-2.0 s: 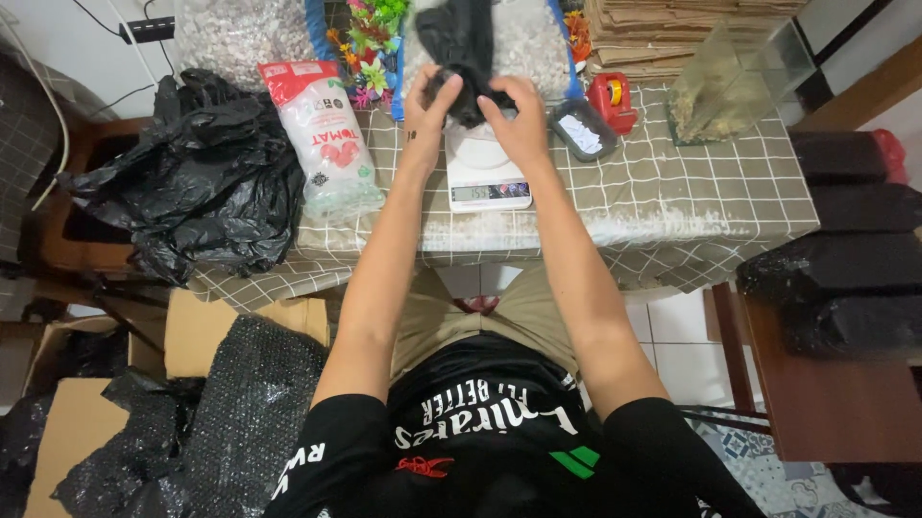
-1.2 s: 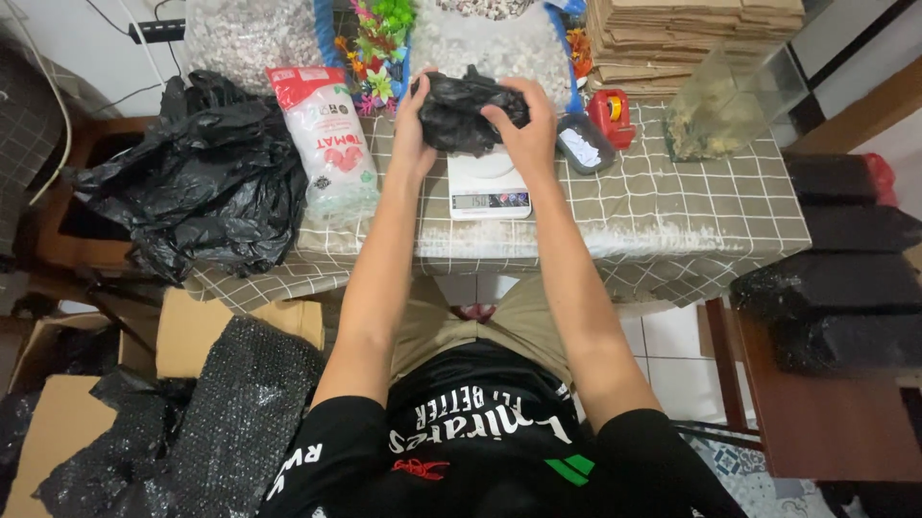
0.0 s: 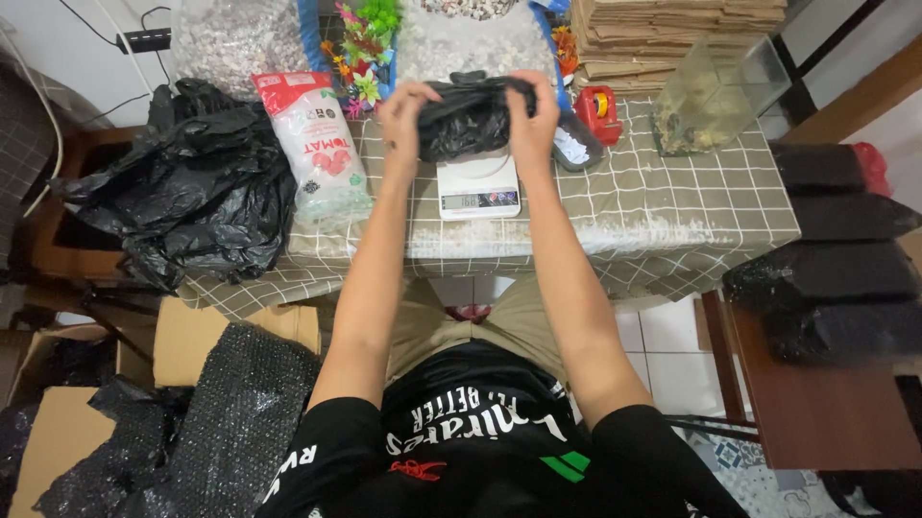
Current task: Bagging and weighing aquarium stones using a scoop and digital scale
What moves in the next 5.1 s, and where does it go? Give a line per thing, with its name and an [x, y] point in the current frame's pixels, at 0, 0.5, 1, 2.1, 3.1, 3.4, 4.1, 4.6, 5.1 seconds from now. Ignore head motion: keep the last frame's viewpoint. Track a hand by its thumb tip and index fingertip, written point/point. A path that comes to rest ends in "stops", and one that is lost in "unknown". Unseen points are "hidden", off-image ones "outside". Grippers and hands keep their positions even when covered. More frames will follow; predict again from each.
small black plastic bag: [467, 117] [465, 107] [467, 102] [476, 108] [461, 100] [468, 116] [464, 154] [468, 144] [482, 108]
small clear packet of white stones: hidden hidden hidden hidden [513, 133] [544, 112] [470, 117] [469, 130] [464, 130]
left hand: [424, 99]/[433, 101] [409, 95]/[402, 88] [440, 99]/[437, 78] [433, 114]/[426, 74] [411, 99]/[407, 77] [425, 108]/[422, 86] [436, 117]/[446, 103] [456, 113]/[452, 103] [460, 121]/[465, 107]
right hand: [509, 91]/[506, 78] [497, 100]/[533, 62] [495, 92]/[495, 78] [525, 93]/[531, 65] [501, 135]/[519, 132] [536, 117]/[547, 91] [480, 115]/[479, 105] [487, 107]/[484, 100] [545, 62]/[539, 44]

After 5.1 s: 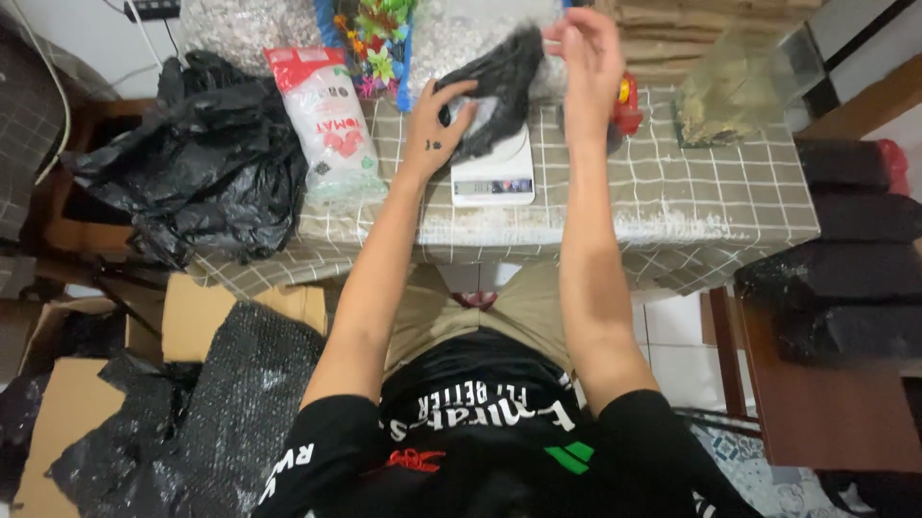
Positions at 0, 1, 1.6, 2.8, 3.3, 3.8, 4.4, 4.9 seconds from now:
small black plastic bag: [497, 89] [503, 80] [498, 86] [492, 97] [492, 71] [491, 81] [564, 73] [457, 52]
left hand: [474, 102]/[479, 87] [473, 103]/[477, 95] [437, 80]/[449, 70] [502, 47]/[498, 16] [369, 23]/outside [477, 85]/[426, 40] [399, 59]/[389, 40] [434, 68]/[429, 107]
right hand: [565, 43]/[560, 23] [499, 100]/[494, 94] [541, 91]/[544, 65] [495, 94]/[507, 83] [561, 68]/[544, 75] [548, 81]/[561, 67] [611, 84]/[618, 78] [525, 68]/[531, 66]

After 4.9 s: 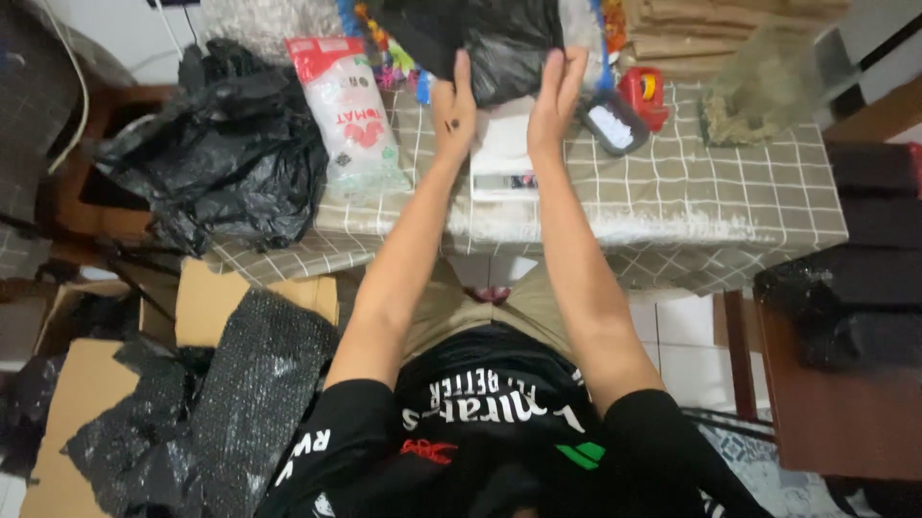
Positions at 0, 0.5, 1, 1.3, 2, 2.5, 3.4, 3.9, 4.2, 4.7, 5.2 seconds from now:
small black plastic bag: [487, 43] [452, 49] [446, 53] [489, 55] [494, 57] [525, 46] [489, 47] [500, 54] [515, 48] [507, 50] [497, 44]
left hand: [462, 60]/[455, 100] [452, 55]/[482, 39] [461, 65]/[458, 52] [474, 57]/[471, 48] [433, 51]/[463, 37] [495, 65]/[501, 72] [446, 61]/[433, 57] [493, 72]/[481, 39] [518, 84]/[498, 43] [493, 70]/[489, 59] [483, 64]/[474, 49]
right hand: [557, 61]/[561, 59] outside [519, 48]/[530, 21] [552, 36]/[546, 32] [525, 73]/[535, 55] [557, 61]/[548, 42] [549, 65]/[605, 40] [513, 82]/[537, 51] [540, 70]/[552, 51] [572, 65]/[597, 25] [561, 65]/[575, 33]

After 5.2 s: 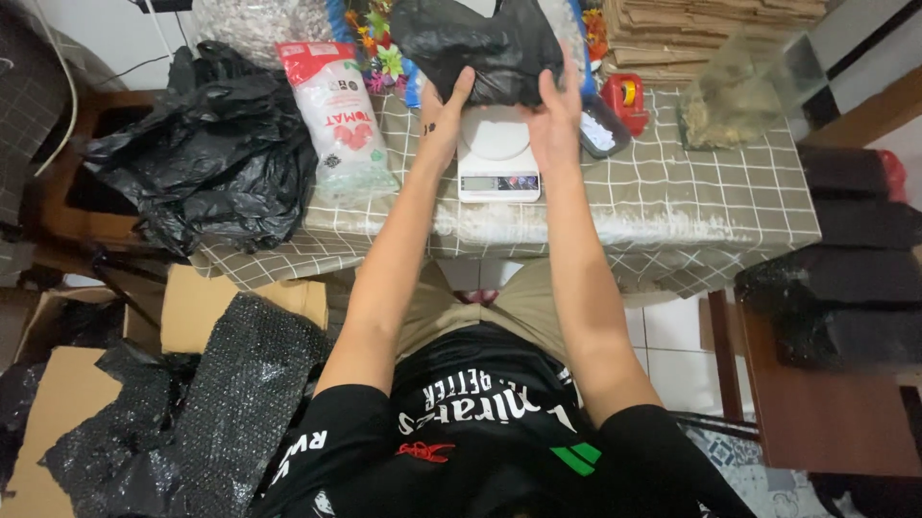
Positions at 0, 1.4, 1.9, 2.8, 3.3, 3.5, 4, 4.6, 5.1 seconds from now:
small black plastic bag: [483, 50] [529, 78] [528, 89] [526, 88] [455, 19] [480, 23] [475, 63] [470, 53] [532, 48]
left hand: [469, 69]/[462, 56] [499, 111]/[508, 94] [495, 110]/[500, 92] [496, 114]/[496, 92] [450, 63]/[421, 61] [467, 74]/[443, 53] [465, 38]/[462, 33] outside [494, 69]/[497, 61]
right hand: [544, 72]/[558, 41] [584, 40]/[558, 31] [556, 38]/[554, 26] [552, 49]/outside [566, 29]/[550, 36] [495, 75]/[489, 71] [497, 85]/[506, 69] [489, 94]/[490, 78] [530, 76]/[547, 64]

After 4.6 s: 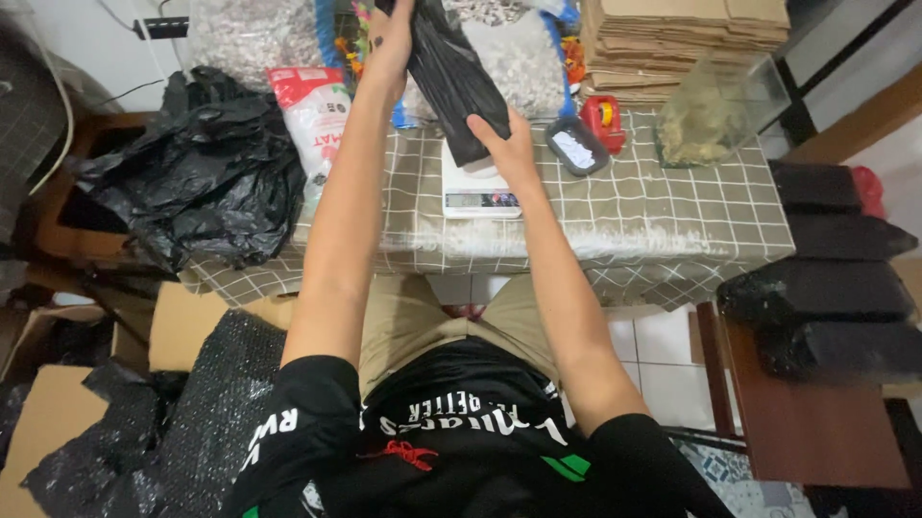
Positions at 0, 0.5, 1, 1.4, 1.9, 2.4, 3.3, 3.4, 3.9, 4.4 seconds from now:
small black plastic bag: [455, 79] [513, 74] [487, 78] [478, 69] [478, 75] [518, 75] [478, 81] stops
left hand: outside [478, 94]/[481, 86] [454, 95]/[451, 110] [446, 95]/[446, 96] [458, 112]/[453, 83] [474, 110]/[469, 89] [480, 111]/[464, 89] [478, 111]/[460, 83] [487, 121]/[481, 113] [484, 119]/[478, 98]
right hand: [473, 117]/[474, 102] [512, 100]/[529, 89] [516, 98]/[509, 83] [507, 101]/[506, 81] [489, 122]/[481, 101] [511, 105]/[511, 95] [527, 97]/[514, 72] [516, 101]/[519, 74] [513, 106]/[534, 72] [529, 101]/[510, 98]

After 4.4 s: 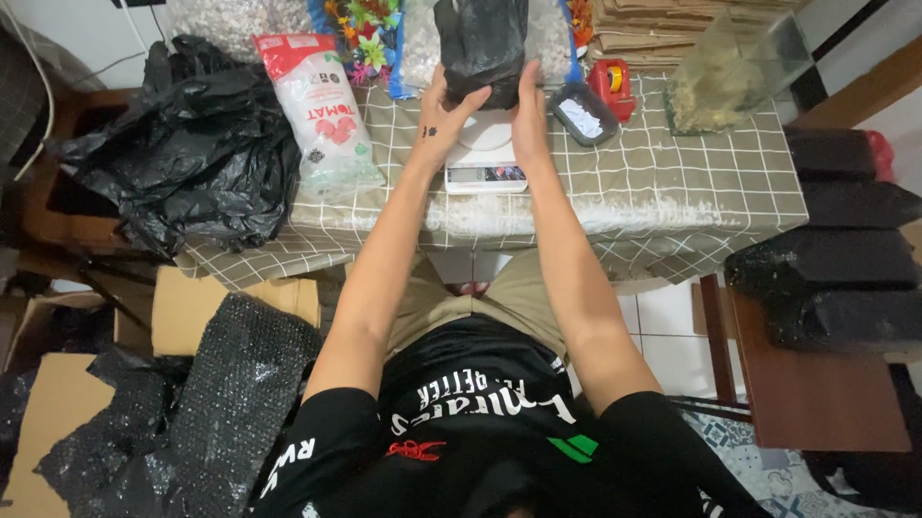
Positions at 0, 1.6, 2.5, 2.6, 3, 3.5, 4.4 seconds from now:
small black plastic bag: [483, 52] [458, 79] [494, 69] [489, 52] [457, 35] [484, 31] [483, 42]
left hand: [485, 87]/[478, 64] [466, 100]/[466, 84] [471, 105]/[471, 75] [462, 97]/[462, 73] [451, 65]/[446, 61] [467, 71]/[460, 49] [479, 88]/[467, 86]
right hand: [533, 66]/[512, 64] [493, 54]/[459, 47] unknown

